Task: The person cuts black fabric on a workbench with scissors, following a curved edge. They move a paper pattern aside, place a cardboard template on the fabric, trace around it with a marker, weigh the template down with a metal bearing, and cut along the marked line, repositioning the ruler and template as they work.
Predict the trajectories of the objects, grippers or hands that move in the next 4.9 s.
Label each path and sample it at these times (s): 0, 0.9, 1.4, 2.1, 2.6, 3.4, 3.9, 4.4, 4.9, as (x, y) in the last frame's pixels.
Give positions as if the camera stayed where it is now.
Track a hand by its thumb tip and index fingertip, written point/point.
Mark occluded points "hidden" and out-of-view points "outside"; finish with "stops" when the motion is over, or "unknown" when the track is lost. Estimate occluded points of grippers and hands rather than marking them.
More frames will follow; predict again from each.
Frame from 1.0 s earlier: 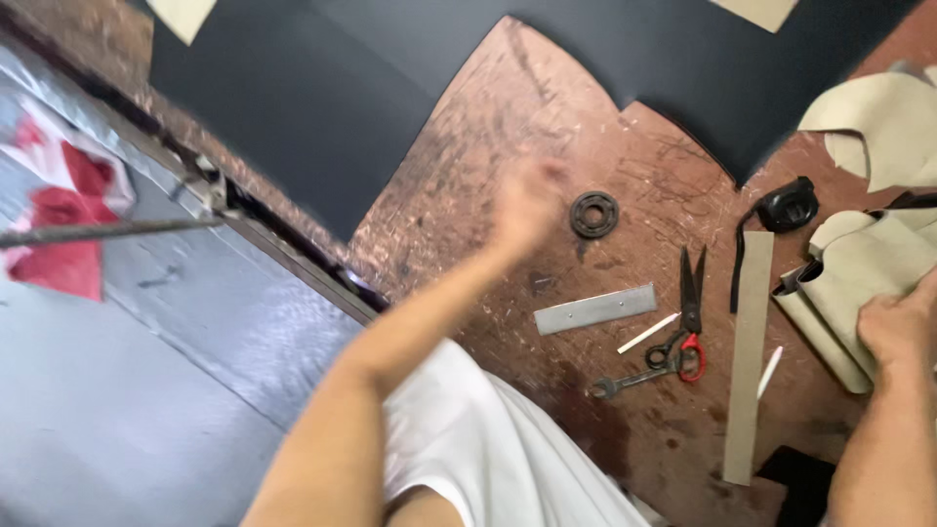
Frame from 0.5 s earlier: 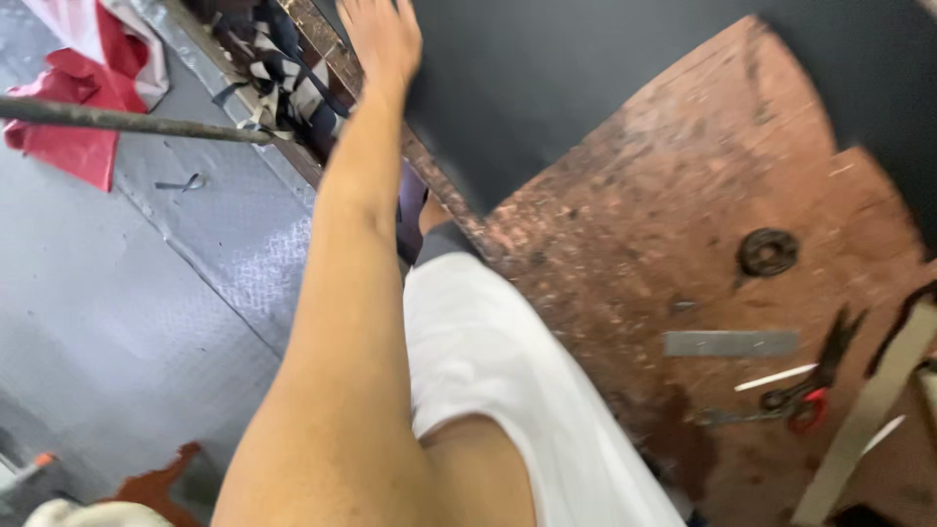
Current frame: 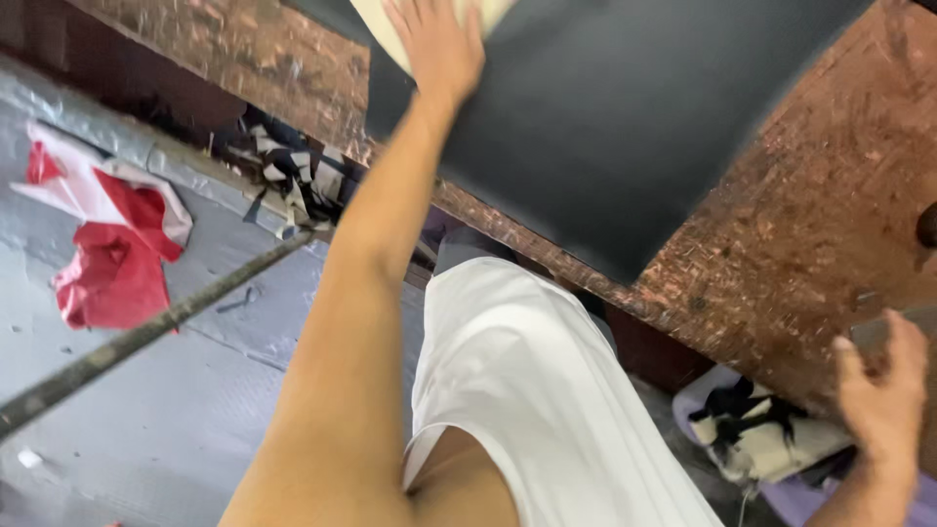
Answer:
beige cardboard template: (398, 23) (638, 143) (636, 136) (618, 162) (614, 171) stops
left hand: (493, 23)/outside (571, 198)/(598, 148) (521, 169)/(559, 112) (502, 188)/(553, 114) (498, 193)/(552, 118) stops
right hand: (845, 340)/(893, 317) (638, 236)/(652, 245) (627, 236)/(643, 242) (618, 240)/(639, 242) stops

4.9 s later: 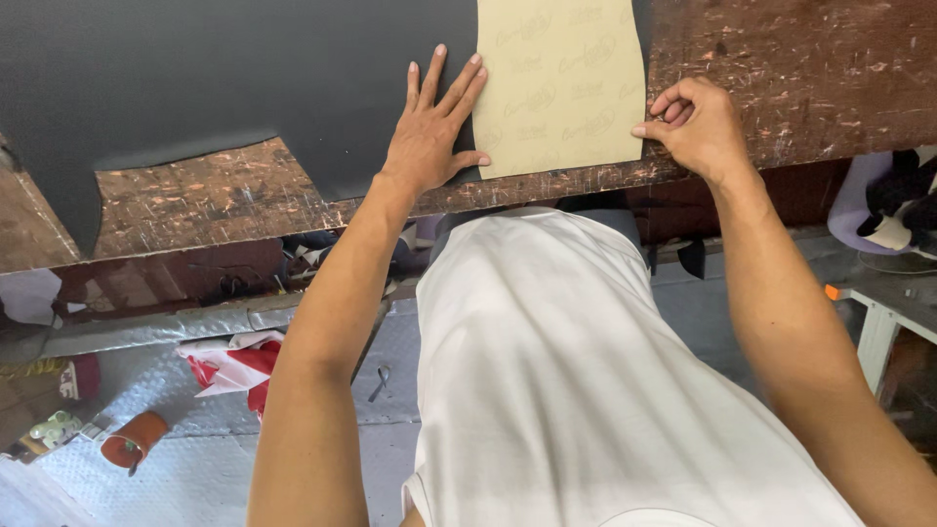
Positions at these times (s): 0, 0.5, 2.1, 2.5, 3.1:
beige cardboard template: (559, 78) (557, 78) (555, 40) stops
left hand: (487, 174)/(484, 70) (485, 176)/(480, 72) (482, 190)/(476, 94) (490, 189)/(487, 94) (504, 187)/(502, 88)

